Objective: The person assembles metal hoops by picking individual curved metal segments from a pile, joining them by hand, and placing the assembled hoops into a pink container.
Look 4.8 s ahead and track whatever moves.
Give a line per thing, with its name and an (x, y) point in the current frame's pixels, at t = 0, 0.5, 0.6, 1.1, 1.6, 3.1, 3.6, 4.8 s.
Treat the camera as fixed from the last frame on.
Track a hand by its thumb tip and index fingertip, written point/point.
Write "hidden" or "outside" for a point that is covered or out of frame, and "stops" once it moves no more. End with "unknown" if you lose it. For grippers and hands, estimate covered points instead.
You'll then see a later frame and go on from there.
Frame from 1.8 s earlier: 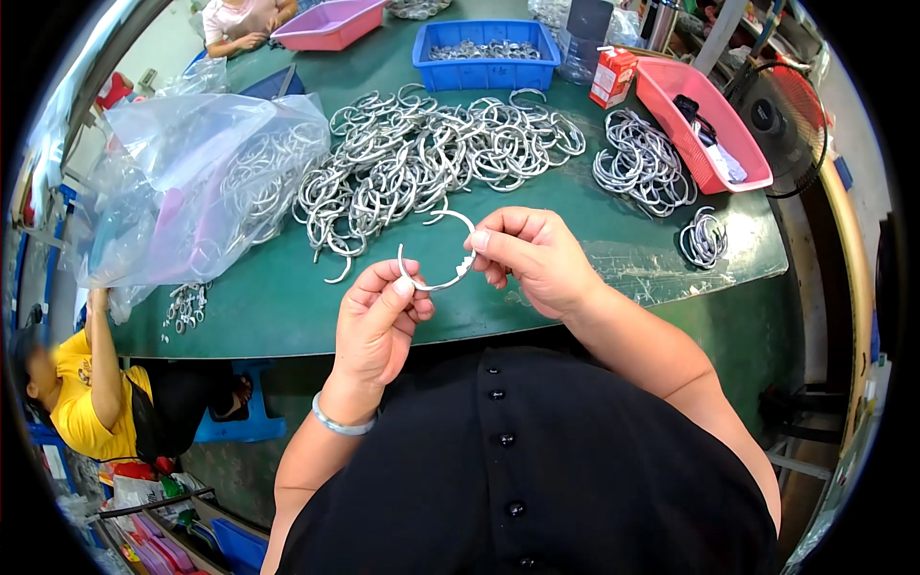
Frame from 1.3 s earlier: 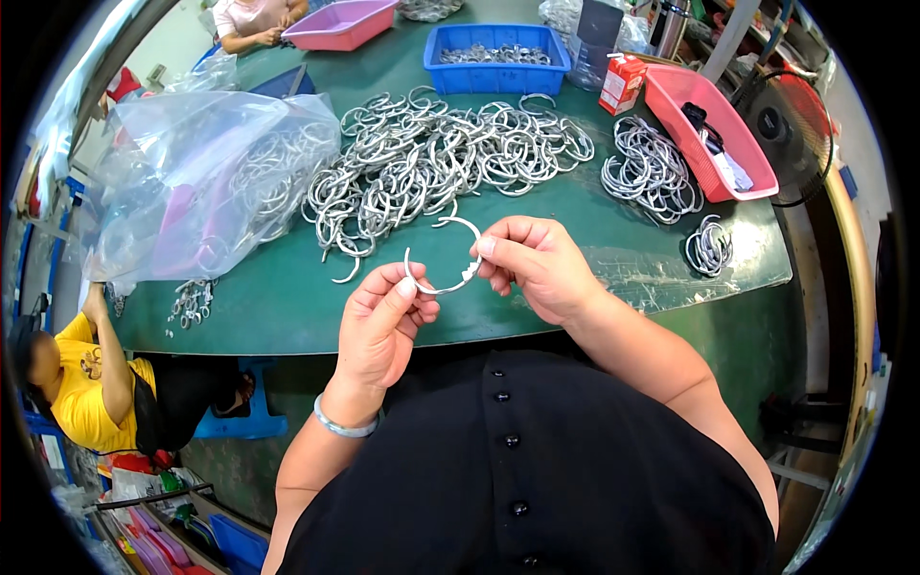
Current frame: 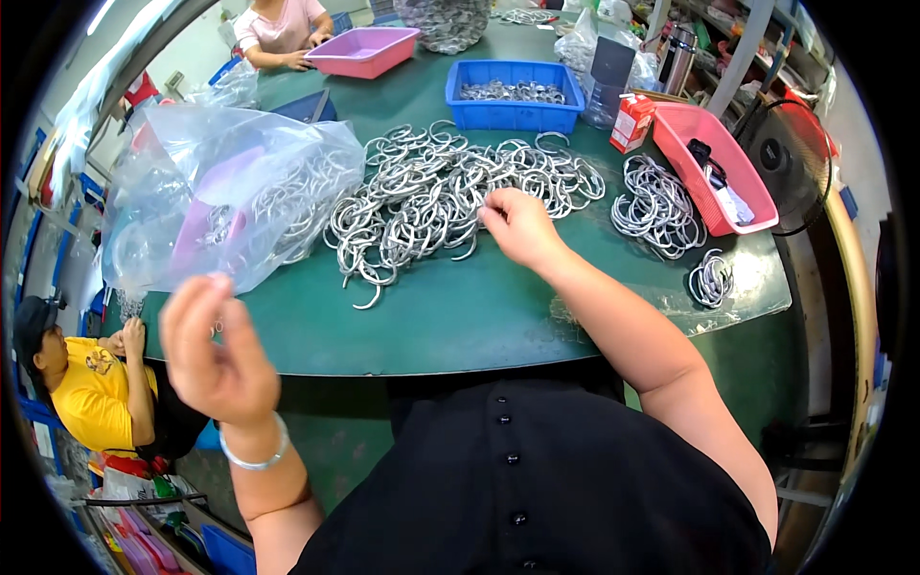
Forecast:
silver open metal hoop: hidden hidden hidden hidden hidden (527, 253) (463, 291) (466, 306)
left hand: (231, 295)/(222, 275) (404, 333)/(404, 326) (408, 336)/(407, 328) (418, 350)/(416, 341) (424, 354)/(422, 342) (470, 317)/(482, 312) (451, 311)/(461, 306) (422, 301)/(442, 296)
right hand: (483, 210)/(490, 211) (484, 185)/(486, 180) (492, 190)/(492, 184) (497, 192)/(496, 190) (498, 190)/(498, 189) (515, 288)/(519, 282) (484, 330)/(475, 310) (508, 296)/(500, 291)

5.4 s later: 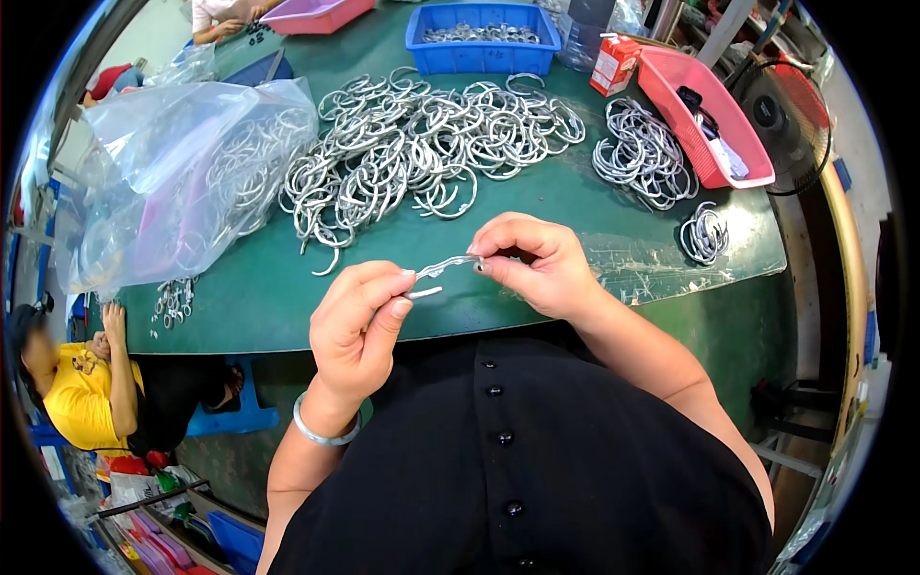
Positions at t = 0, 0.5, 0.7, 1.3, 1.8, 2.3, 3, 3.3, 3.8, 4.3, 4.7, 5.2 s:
silver open metal hoop: (443, 273) (454, 279) (433, 289) (418, 293) (327, 291) (72, 205) hidden hidden hidden hidden hidden hidden
silver open metal hoop: hidden hidden hidden hidden hidden hidden (439, 245) (424, 248) (428, 261) (429, 265) (446, 277) (462, 286)
left hand: (402, 302)/(411, 282) (411, 308)/(411, 290) (391, 292)/(391, 274) (398, 285)/(410, 268) (294, 317)/(303, 314) (64, 235)/(71, 228) (425, 306)/(411, 276) (412, 274)/(426, 263) (388, 273)/(408, 275) (381, 269)/(405, 269) (415, 294)/(424, 281) (444, 322)/(434, 311)
right hand: (484, 272)/(481, 263) (489, 277)/(486, 267) (484, 293)/(482, 281) (450, 330)/(452, 304) (484, 195)/(487, 187) (473, 189)/(475, 176) (460, 266)/(456, 253) (451, 290)/(441, 273) (483, 235)/(462, 235) (473, 261)/(465, 243) (475, 266)/(470, 244) (489, 268)/(484, 240)

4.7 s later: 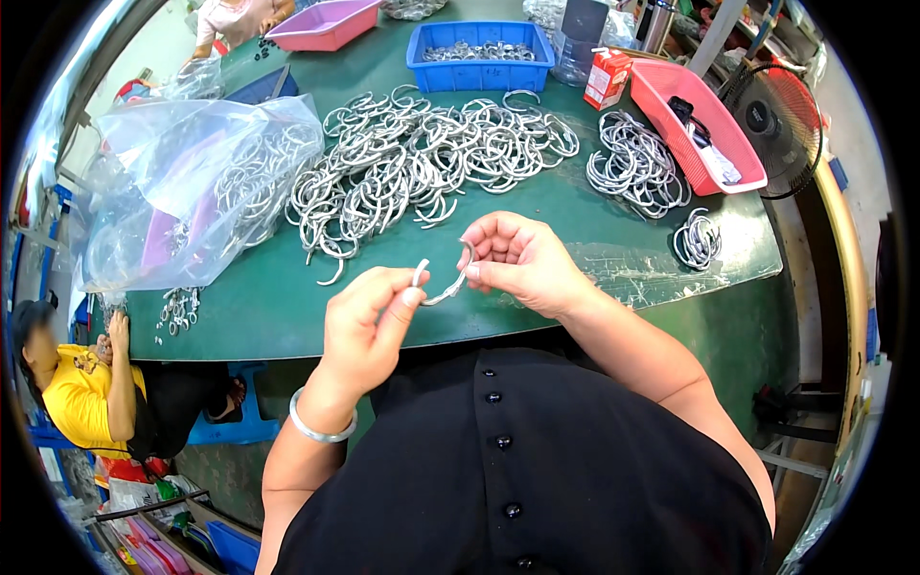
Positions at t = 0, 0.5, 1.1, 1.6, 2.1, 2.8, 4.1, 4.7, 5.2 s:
silver open metal hoop: (444, 277) (459, 284) (430, 290) (415, 304) (64, 262) hidden hidden hidden hidden
silver open metal hoop: hidden hidden hidden hidden hidden hidden hidden (434, 272) (428, 240)
left hand: (415, 292)/(423, 281) (442, 318)/(431, 307) (400, 289)/(402, 270) (386, 307)/(386, 298) (64, 304)/(72, 290) (193, 149)/(201, 151) (300, 290)/(292, 270) (392, 265)/(418, 271) (392, 252)/(407, 254)
right hand: (471, 267)/(467, 246) (484, 269)/(480, 242) (476, 305)/(473, 279) (460, 303)/(452, 278) (444, 202)/(431, 181) (407, 228)/(401, 223) (392, 156)/(377, 148) (430, 224)/(409, 209) (481, 230)/(465, 235)

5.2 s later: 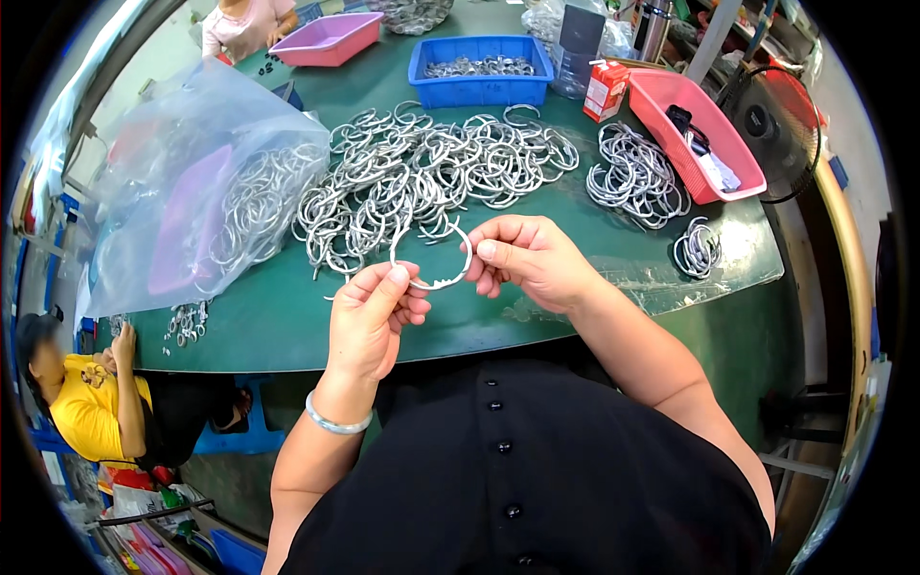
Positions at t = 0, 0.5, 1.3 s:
silver open metal hoop: (431, 257) (444, 260) (436, 287)
left hand: (396, 269)/(411, 270) (412, 276)/(424, 272) (423, 288)/(430, 257)
right hand: (482, 247)/(467, 252) (479, 271)/(479, 257) (478, 319)/(474, 297)

